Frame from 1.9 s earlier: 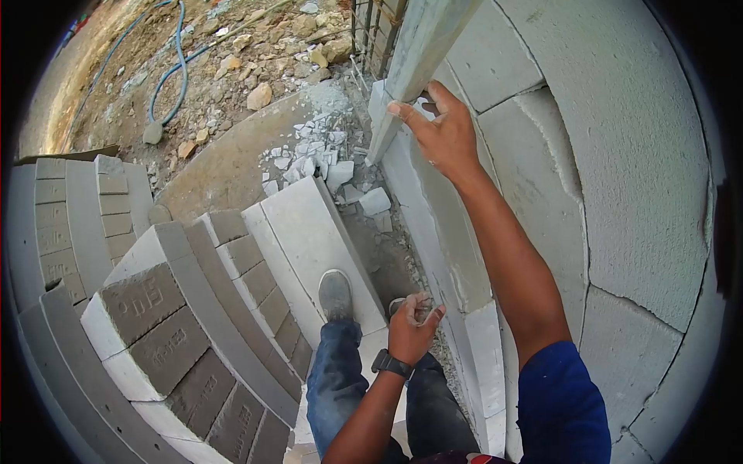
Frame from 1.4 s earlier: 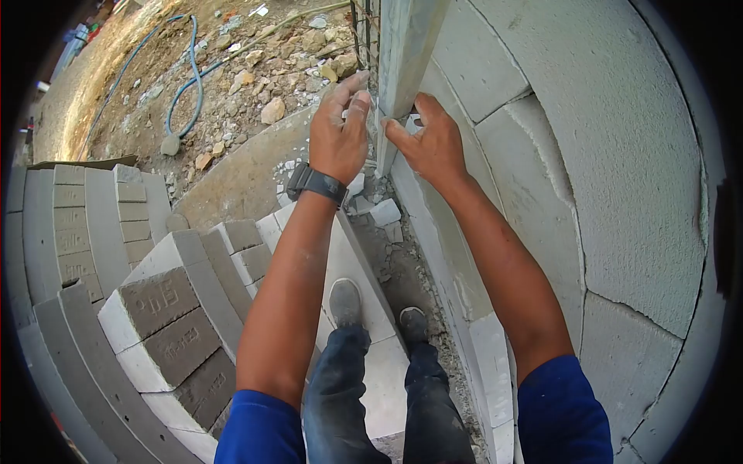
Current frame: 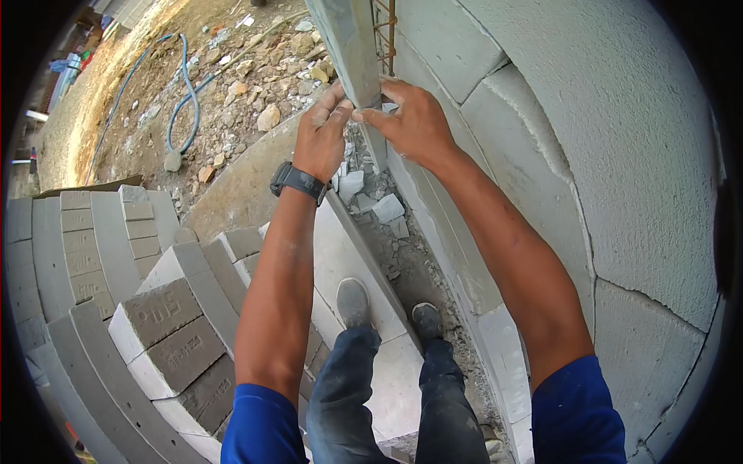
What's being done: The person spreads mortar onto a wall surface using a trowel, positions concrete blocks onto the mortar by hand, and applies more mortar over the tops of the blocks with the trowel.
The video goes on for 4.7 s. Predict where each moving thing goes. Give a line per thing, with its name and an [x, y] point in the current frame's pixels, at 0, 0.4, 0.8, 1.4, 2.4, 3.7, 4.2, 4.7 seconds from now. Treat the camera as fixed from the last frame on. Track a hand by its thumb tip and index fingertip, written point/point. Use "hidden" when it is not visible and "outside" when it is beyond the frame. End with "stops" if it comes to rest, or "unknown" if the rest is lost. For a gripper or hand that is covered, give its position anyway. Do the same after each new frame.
left hand: [344, 101]/[354, 87] [343, 104]/[348, 91] [345, 105]/[349, 85] [365, 216]/[346, 197] outside outside stops
right hand: [359, 116]/[370, 87] [358, 120]/[373, 89] [378, 123]/[399, 87] [493, 226]/[485, 212] [421, 442]/[424, 400] outside outside outside

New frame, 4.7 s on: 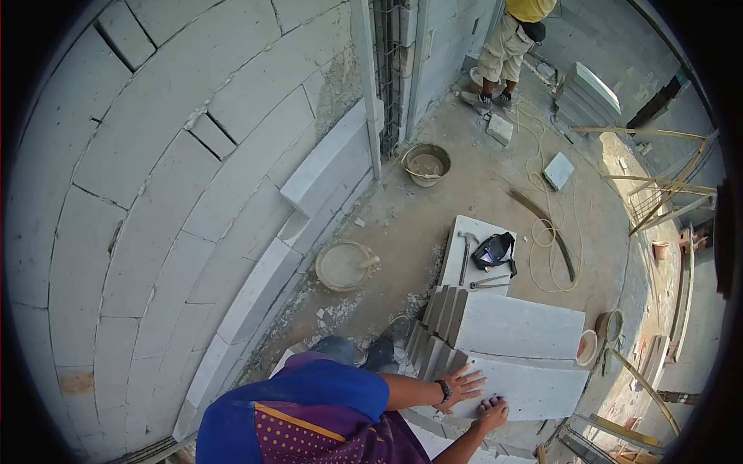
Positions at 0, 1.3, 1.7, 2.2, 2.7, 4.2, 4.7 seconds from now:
left hand: [448, 416]/[481, 391] [304, 184]/[304, 171] [311, 174]/[315, 158] [311, 173]/[315, 157] [311, 173]/[311, 156] [291, 199]/[283, 190] [290, 200]/[284, 190]
right hand: [506, 397]/[498, 397] [473, 302]/[502, 313] [470, 303]/[499, 312] unknown

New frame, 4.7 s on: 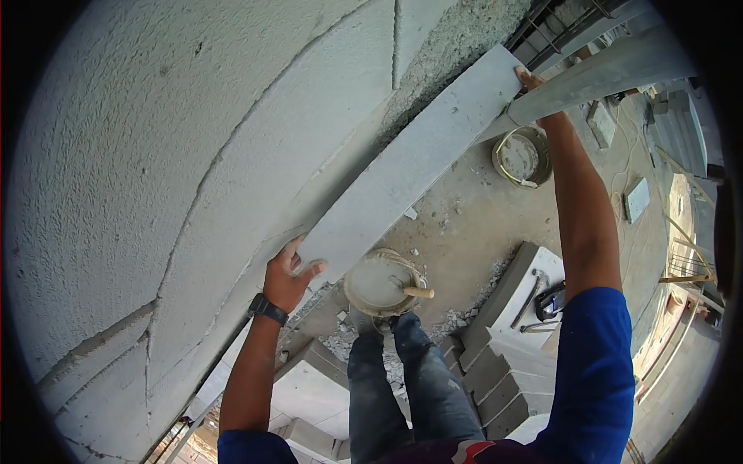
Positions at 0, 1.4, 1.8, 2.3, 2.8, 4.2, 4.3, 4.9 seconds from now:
trowel with wooden handle: [409, 290] [409, 290] [409, 290] [408, 294] [387, 297] [333, 305] [311, 301] [259, 346]
long light-gray concrete block: [409, 166] [404, 171] [375, 201] stops
left hand: [318, 268]/[303, 235] [320, 264]/[303, 236] [315, 269]/[294, 242] [336, 368]/[329, 349] [337, 373]/[329, 359] [353, 370]/[334, 354] [348, 370]/[331, 354] [304, 393]/[292, 384]
right hand: [517, 67]/[517, 75] [554, 114]/[544, 120] [437, 288]/[450, 280] [412, 296]/[418, 290] [390, 312]/[397, 306] [369, 320]/[363, 307] [350, 314]/[341, 301] [281, 350]/[266, 342]

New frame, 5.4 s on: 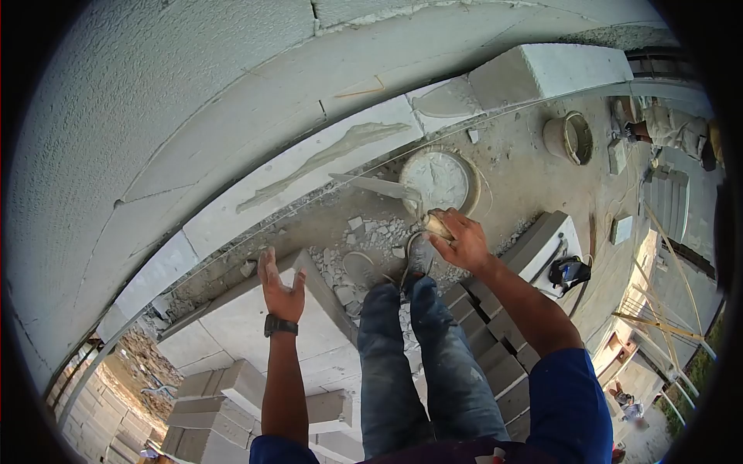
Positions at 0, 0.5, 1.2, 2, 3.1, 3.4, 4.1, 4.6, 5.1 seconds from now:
trowel with wooden handle: [397, 193] [458, 184] [457, 162] [303, 176] [370, 175] [448, 141] [433, 138] [354, 178] [262, 220]
left hand: [301, 273]/[270, 249] [266, 241]/[216, 203] [268, 245]/[212, 203] [267, 249]/[211, 204] stops
right hand: [432, 237]/[435, 213] [461, 206]/[460, 203] [490, 207]/[484, 188] [358, 227]/[361, 204] [392, 231]/[403, 226] [456, 193]/[462, 196] [445, 186]/[437, 205] [370, 226]/[374, 247] [289, 261]/[304, 270]

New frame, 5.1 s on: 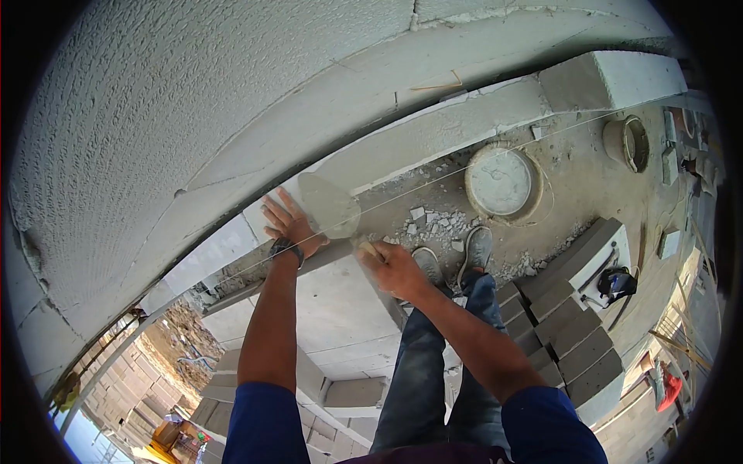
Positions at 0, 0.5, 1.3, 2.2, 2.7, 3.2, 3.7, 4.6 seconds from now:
trowel with wooden handle: [336, 212] [336, 213] [508, 197] [349, 195] [317, 198] [362, 195] [325, 217] [546, 125]
left hand: [327, 240]/[277, 190] [303, 247]/[274, 198] [296, 251]/[259, 202] [297, 251]/[258, 202] unknown
right hand: [358, 253]/[371, 262] [360, 258]/[373, 254] [509, 221]/[516, 222] [413, 224]/[400, 200] [366, 251]/[366, 228] [386, 251]/[396, 240] [358, 268]/[367, 246] [557, 169]/[549, 175]

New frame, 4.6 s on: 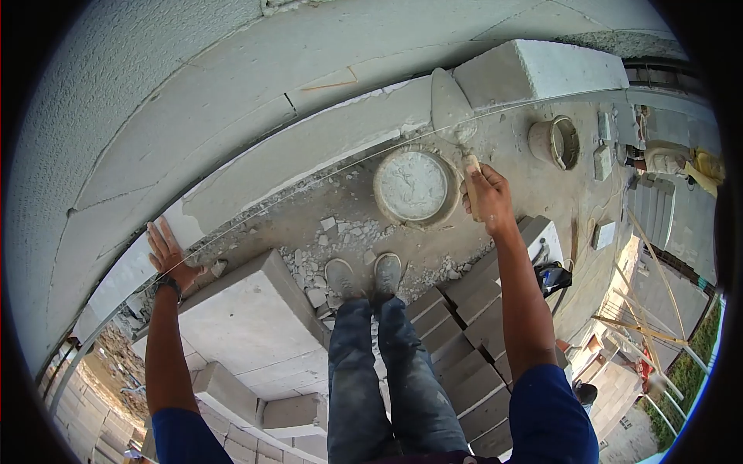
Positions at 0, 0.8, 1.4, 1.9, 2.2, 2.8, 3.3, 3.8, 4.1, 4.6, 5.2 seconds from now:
trowel with wooden handle: [456, 122] [401, 140] [451, 193] [423, 209] [470, 218] [522, 129] [527, 162] [579, 105] [580, 75] [585, 65] [612, 70]
left hand: [201, 270]/[160, 218] [200, 269]/[160, 217] [200, 270]/[161, 218] [199, 269]/[161, 216] [215, 275]/[174, 236] [423, 326]/[381, 299] [397, 322]/[366, 308] [430, 317]/[399, 301] [415, 314]/[386, 300] [393, 326]/[363, 312] [409, 306]/[380, 292]
right hand: [468, 167]/[460, 174] [423, 193]/[420, 203] [446, 240]/[458, 238] [425, 226]/[435, 226] [482, 270]/[486, 262] [553, 169]/[540, 172] [565, 204]/[549, 202] [629, 167]/[618, 144] [626, 113]/[615, 88] [638, 110]/[629, 84] [660, 119]/[655, 92]

